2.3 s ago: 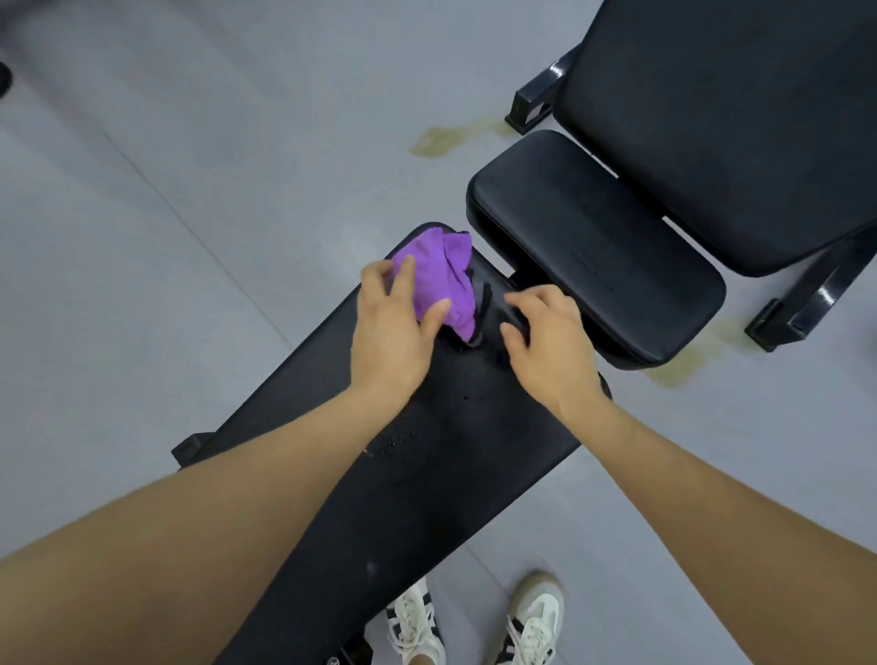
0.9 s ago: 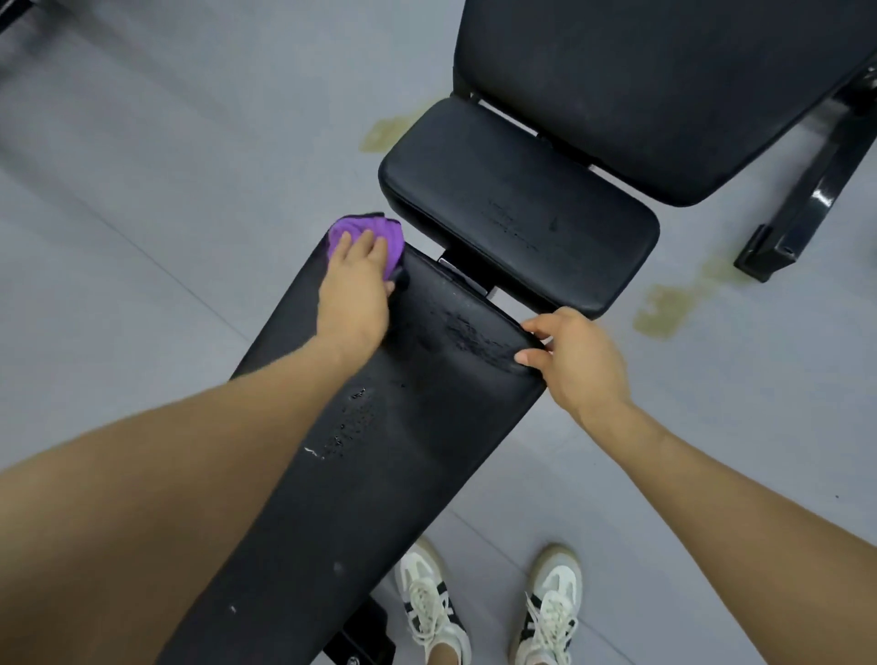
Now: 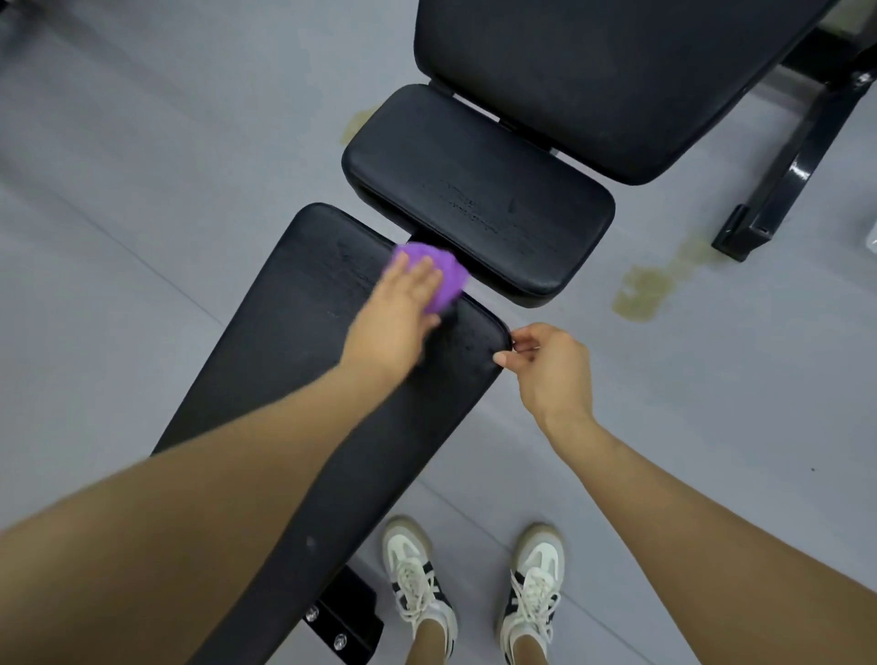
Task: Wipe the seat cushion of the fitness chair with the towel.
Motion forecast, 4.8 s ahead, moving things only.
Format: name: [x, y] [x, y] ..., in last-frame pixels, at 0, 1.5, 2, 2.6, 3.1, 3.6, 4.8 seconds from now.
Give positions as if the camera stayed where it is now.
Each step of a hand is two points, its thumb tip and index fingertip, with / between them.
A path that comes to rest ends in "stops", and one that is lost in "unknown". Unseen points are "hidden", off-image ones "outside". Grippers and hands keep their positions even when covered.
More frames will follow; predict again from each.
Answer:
purple towel with black trim: [430, 278] [400, 305] [372, 317] [298, 282] [296, 317] [316, 348] [423, 333]
left hand: [431, 303]/[432, 253] [409, 332]/[396, 281] [388, 336]/[364, 285] [321, 294]/[288, 255] [322, 329]/[288, 295] [342, 362]/[309, 321] [436, 359]/[423, 308]
right hand: [501, 354]/[509, 338] [472, 321]/[458, 293] [440, 300]/[427, 279] [450, 313]/[426, 279] [445, 312]/[427, 278] [448, 304]/[427, 276] [508, 343]/[495, 315]

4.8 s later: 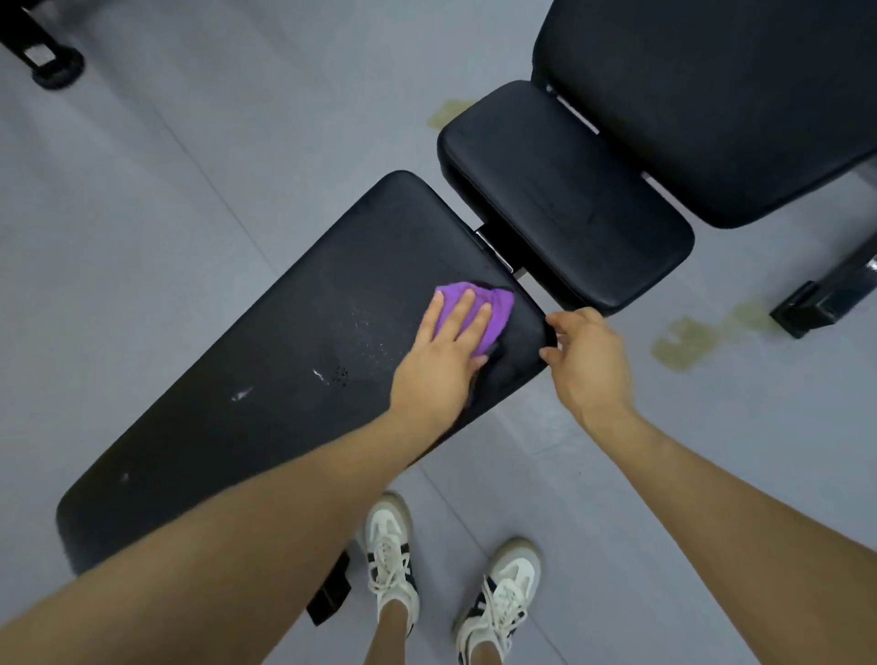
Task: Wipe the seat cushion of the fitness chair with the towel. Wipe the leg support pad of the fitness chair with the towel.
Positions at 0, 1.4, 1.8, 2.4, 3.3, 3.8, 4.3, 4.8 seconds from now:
purple towel with black trim: [474, 317] [427, 387] [502, 315] [480, 369] [421, 362] [360, 340] [318, 309] [320, 273]
left hand: [480, 345]/[481, 293] [419, 425]/[434, 380] [504, 344]/[518, 300] [480, 394]/[502, 354] [420, 377]/[431, 342] [368, 357]/[373, 323] [327, 329]/[330, 298] [333, 293]/[331, 264]
right hand: [553, 347]/[547, 319] [551, 354]/[545, 356] [535, 372]/[543, 350] [536, 369]/[557, 337] [460, 398]/[465, 398] [452, 399]/[451, 408] [403, 391]/[404, 372] [402, 405]/[393, 378]

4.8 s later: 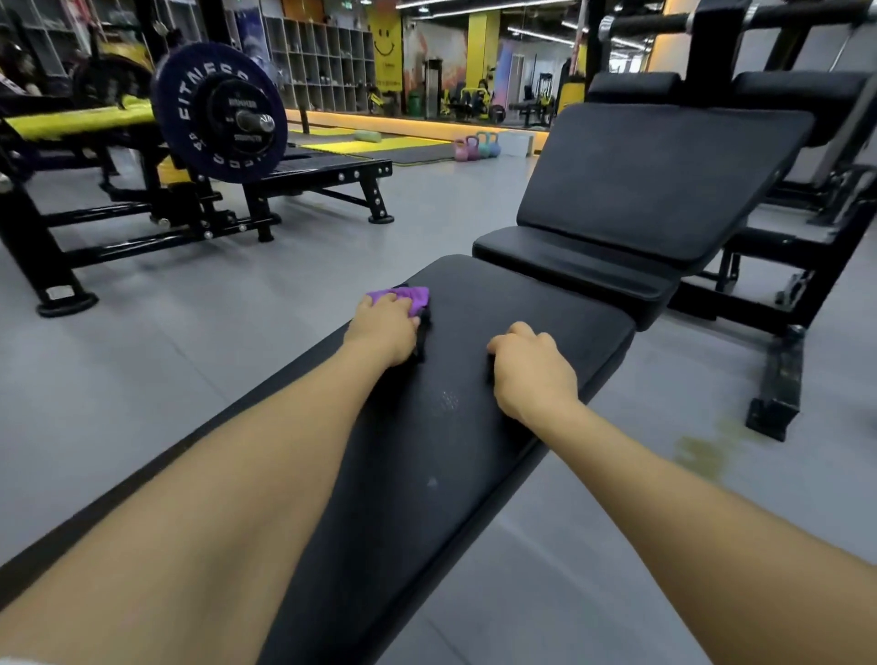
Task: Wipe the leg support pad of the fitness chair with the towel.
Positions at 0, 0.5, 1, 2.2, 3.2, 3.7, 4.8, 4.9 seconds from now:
purple towel with black trim: [400, 303] [384, 304] [357, 319] [491, 344] [581, 327] [526, 426] [510, 410] [496, 414]
left hand: [415, 315]/[406, 304] [392, 314]/[386, 304] [367, 324]/[356, 320] [507, 354]/[499, 329] [596, 339]/[585, 327] [535, 448]/[541, 430] [351, 492]/[349, 442] [350, 497]/[349, 444]
right hand: [517, 374]/[497, 359] [488, 362]/[470, 352] [483, 361]/[468, 353] [581, 365]/[591, 343] [605, 373]/[620, 347] [552, 444]/[566, 433] [502, 425]/[494, 373] [486, 425]/[480, 376]

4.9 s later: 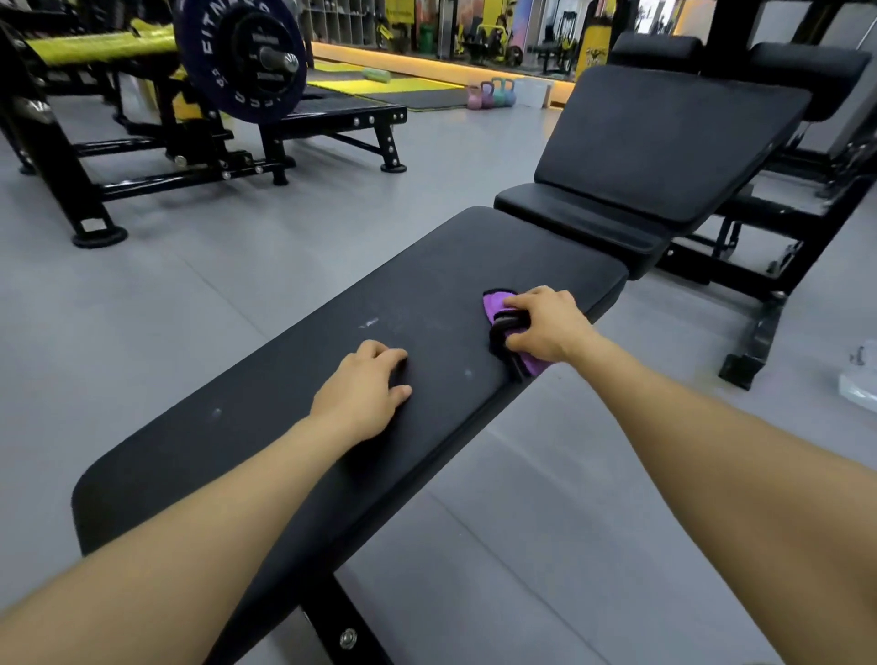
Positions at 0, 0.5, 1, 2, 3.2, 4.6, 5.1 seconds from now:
purple towel with black trim: [514, 330] [515, 327] [511, 330] [413, 306] [388, 273] [350, 288] [339, 285]
left hand: [409, 378]/[405, 345] [408, 382]/[404, 348] [409, 383]/[405, 348] [358, 341]/[346, 306] [354, 354]/[343, 314] [310, 381]/[291, 341] [309, 383]/[291, 342]
right hand: [507, 337]/[503, 303] [527, 330]/[518, 309] [524, 335]/[518, 316] [432, 310]/[417, 292] [403, 285]/[387, 261] [357, 294]/[349, 281] [346, 289]/[339, 275]

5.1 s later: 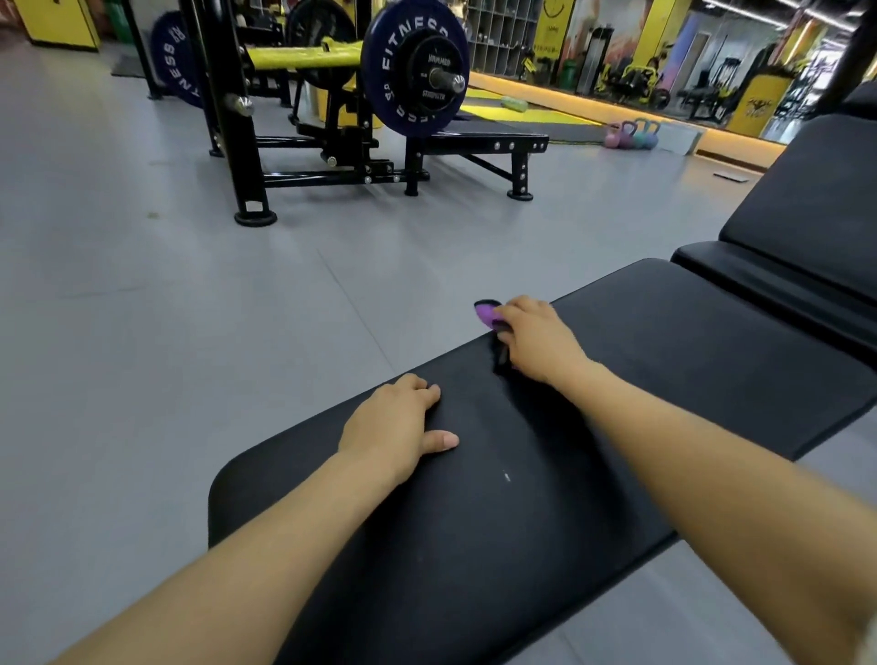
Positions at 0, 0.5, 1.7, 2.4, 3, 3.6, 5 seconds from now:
purple towel with black trim: [495, 321] [476, 325] [504, 355] [549, 419] [556, 494] [590, 454] [455, 479]
left hand: [458, 431]/[442, 376] [458, 431]/[442, 376] [453, 431]/[438, 389] [515, 559]/[465, 465] [503, 555]/[459, 464] [509, 554]/[461, 465] [441, 617]/[377, 499]
right hand: [503, 327]/[496, 309] [483, 329]/[476, 314] [515, 363]/[513, 342] [567, 425]/[554, 394] [574, 507]/[543, 462] [609, 465]/[586, 424] [470, 490]/[458, 450]

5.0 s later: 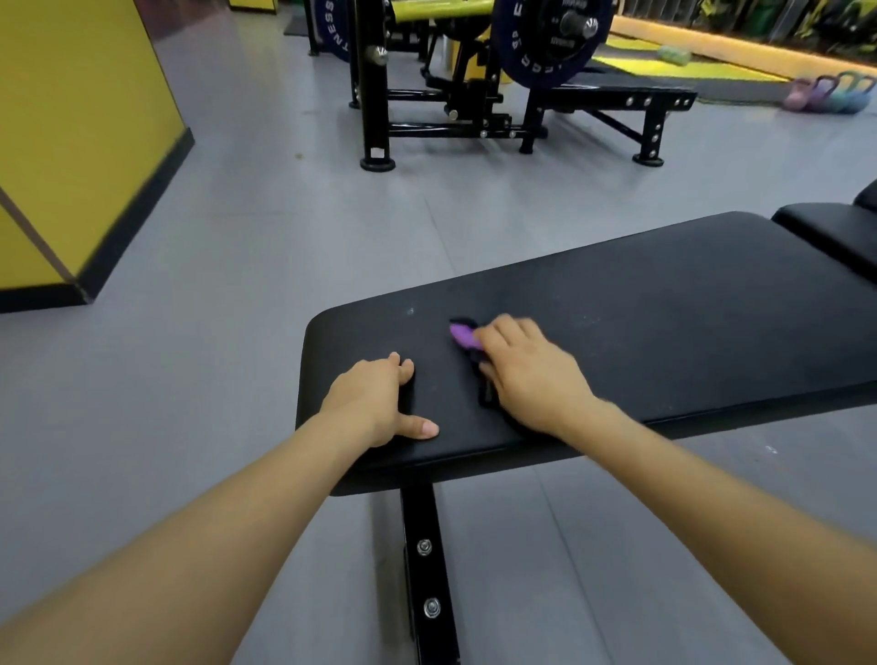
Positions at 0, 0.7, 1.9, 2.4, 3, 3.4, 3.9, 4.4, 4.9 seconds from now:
purple towel with black trim: [473, 346] [462, 356] [434, 294] [408, 301] [466, 283] [404, 314] [395, 289] [374, 297] [365, 306]
left hand: [438, 425]/[414, 349] [429, 381]/[402, 322] [414, 386]/[392, 318] [415, 385]/[392, 317] [413, 387]/[391, 320] [412, 383]/[390, 319] [347, 356]/[337, 320] stops
right hand: [482, 353]/[480, 327] [474, 361]/[459, 324] [455, 297]/[437, 277] [426, 301]/[406, 281] [477, 290]/[462, 265] [416, 322]/[403, 293] [401, 293]/[403, 275] [380, 301]/[383, 282] [368, 310]/[371, 290]

